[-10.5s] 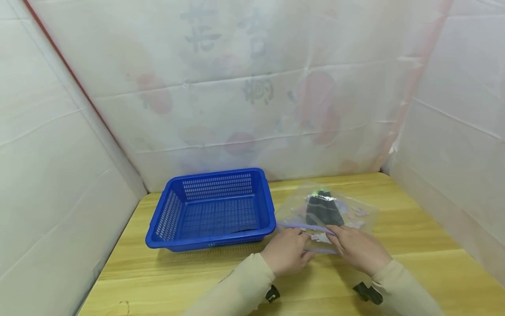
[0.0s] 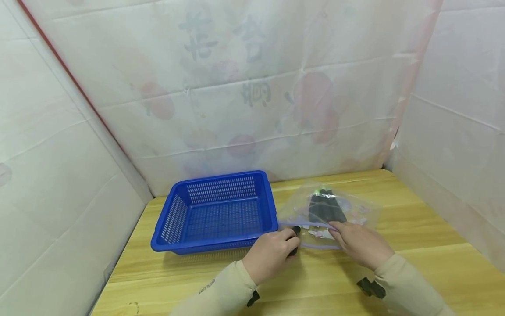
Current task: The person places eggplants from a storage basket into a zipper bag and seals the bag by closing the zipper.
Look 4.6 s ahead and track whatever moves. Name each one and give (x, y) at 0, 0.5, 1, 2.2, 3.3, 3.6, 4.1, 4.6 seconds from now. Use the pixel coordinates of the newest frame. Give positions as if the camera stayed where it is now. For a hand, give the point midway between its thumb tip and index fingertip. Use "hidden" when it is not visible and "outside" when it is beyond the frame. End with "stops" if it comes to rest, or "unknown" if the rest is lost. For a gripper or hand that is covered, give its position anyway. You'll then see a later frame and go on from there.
dark purple eggplant: (294, 239) (298, 233) (300, 230) (304, 212) (308, 203) (309, 212) stops
left hand: (304, 254) (314, 253) (318, 248) (322, 231) (326, 228) (328, 239) (318, 233) (316, 238)
right hand: (337, 228) (338, 229) (338, 229) (338, 228) (340, 227) (342, 225) (352, 217) (353, 216)

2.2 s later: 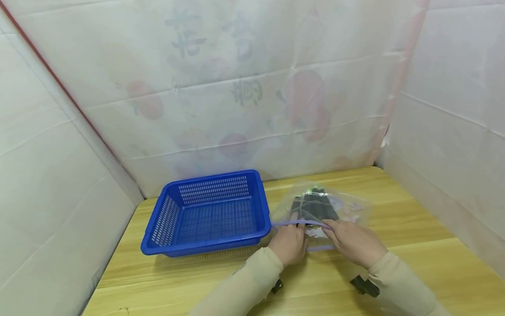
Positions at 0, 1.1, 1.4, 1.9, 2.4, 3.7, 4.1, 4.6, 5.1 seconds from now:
dark purple eggplant: (296, 212) (301, 203) (301, 210) stops
left hand: (315, 229) (319, 227) (321, 238) (311, 232) (309, 237) (332, 245) (326, 235) (325, 238) (333, 239)
right hand: (331, 226) (333, 226) (335, 223) (344, 215) (345, 214) (334, 217) (343, 243) (342, 242) (350, 241)

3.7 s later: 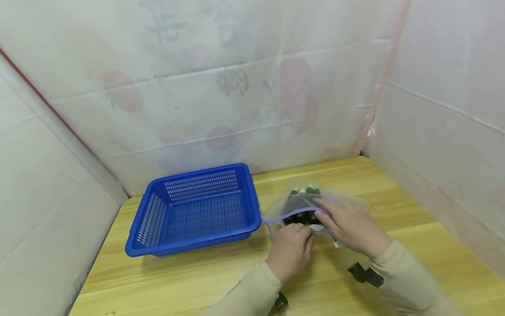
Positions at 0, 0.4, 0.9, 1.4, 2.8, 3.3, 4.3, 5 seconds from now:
clear zipper bag: (312, 212) (312, 214) (312, 213) (312, 212) (323, 213) (323, 204) stops
left hand: (323, 237) (317, 227) (315, 230) (323, 231) (323, 240) (316, 234) stops
right hand: (324, 209) (333, 234) (332, 233) (340, 232) (329, 243) (320, 236) (321, 233) (323, 232)

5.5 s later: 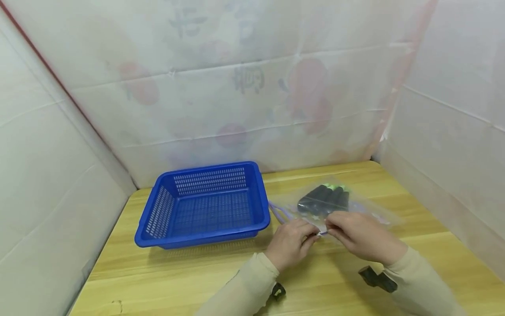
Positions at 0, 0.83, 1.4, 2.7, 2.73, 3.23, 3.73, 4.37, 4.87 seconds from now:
left hand: (328, 238) (330, 238) (328, 239) (314, 236) (313, 237) (309, 237) (304, 234) (298, 230) unknown
right hand: (337, 233) (333, 238) (336, 236) (364, 215) (365, 214) (370, 204) (380, 203) (377, 210) unknown

